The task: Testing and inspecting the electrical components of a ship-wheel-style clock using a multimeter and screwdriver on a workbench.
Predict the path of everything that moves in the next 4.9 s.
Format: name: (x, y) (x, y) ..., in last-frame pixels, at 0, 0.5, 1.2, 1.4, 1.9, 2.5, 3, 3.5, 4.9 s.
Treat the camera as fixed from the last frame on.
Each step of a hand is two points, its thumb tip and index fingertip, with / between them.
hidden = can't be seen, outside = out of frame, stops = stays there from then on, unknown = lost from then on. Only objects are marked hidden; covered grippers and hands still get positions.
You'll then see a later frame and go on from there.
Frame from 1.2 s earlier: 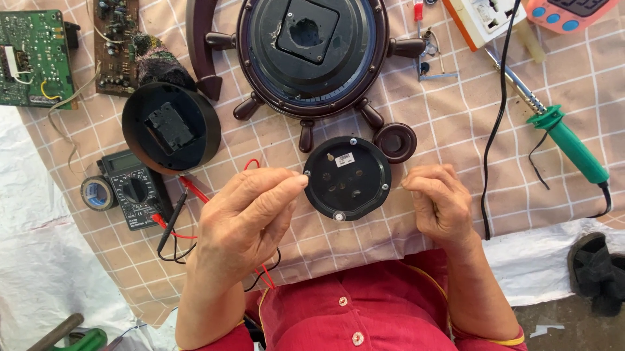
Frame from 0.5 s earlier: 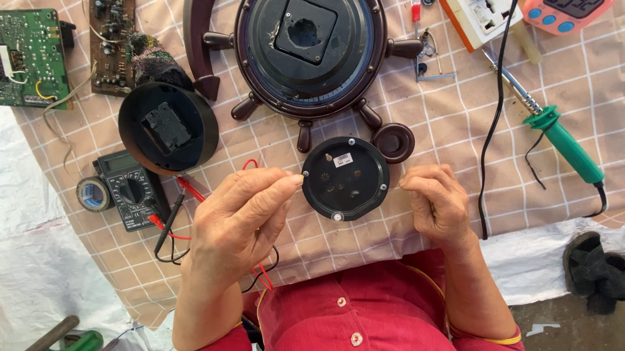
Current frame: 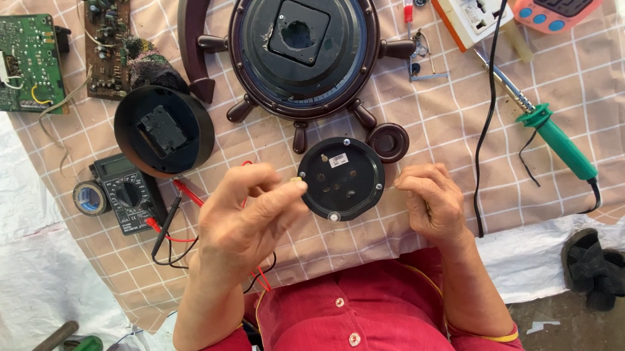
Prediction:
clear-handled yellow tester screwdriver: (292, 181) (292, 179) (293, 178) (293, 177) (286, 180) (291, 181) (296, 181) hidden (378, 119)
left hand: (301, 204)/(301, 185) (293, 199)/(296, 181) (289, 196)/(293, 181) (291, 198)/(296, 182) (291, 197)/(294, 183) (296, 198)/(298, 186) (297, 201)/(305, 186) (303, 208)/(304, 189) (322, 149)/(325, 136)
right hand: (407, 183)/(399, 187) (406, 182)/(398, 186) (405, 181)/(397, 187) (405, 182)/(396, 187) (404, 183)/(395, 187) (403, 184)/(394, 187) (403, 184)/(394, 188) (404, 184)/(395, 187) (356, 131)/(359, 116)

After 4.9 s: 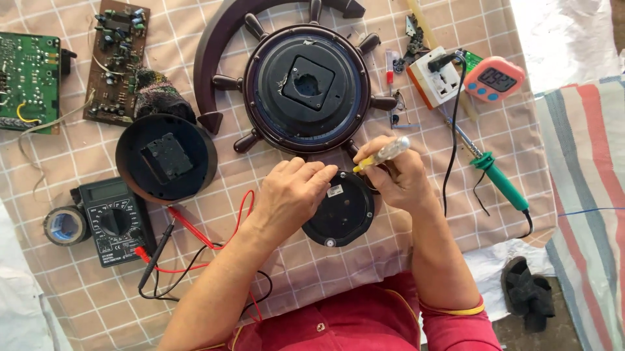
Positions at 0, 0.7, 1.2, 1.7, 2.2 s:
clear-handled yellow tester screwdriver: (382, 155) (378, 170) (379, 180) (380, 178) (362, 192)
left hand: (328, 179)/(332, 168) (327, 176)/(326, 171) (325, 178)/(326, 169) (325, 180)/(327, 167) (356, 187)/(349, 182)
right hand: (364, 163)/(366, 152) (355, 175)/(362, 169) (351, 184)/(361, 177) (349, 180)/(362, 175) (341, 200)/(346, 184)

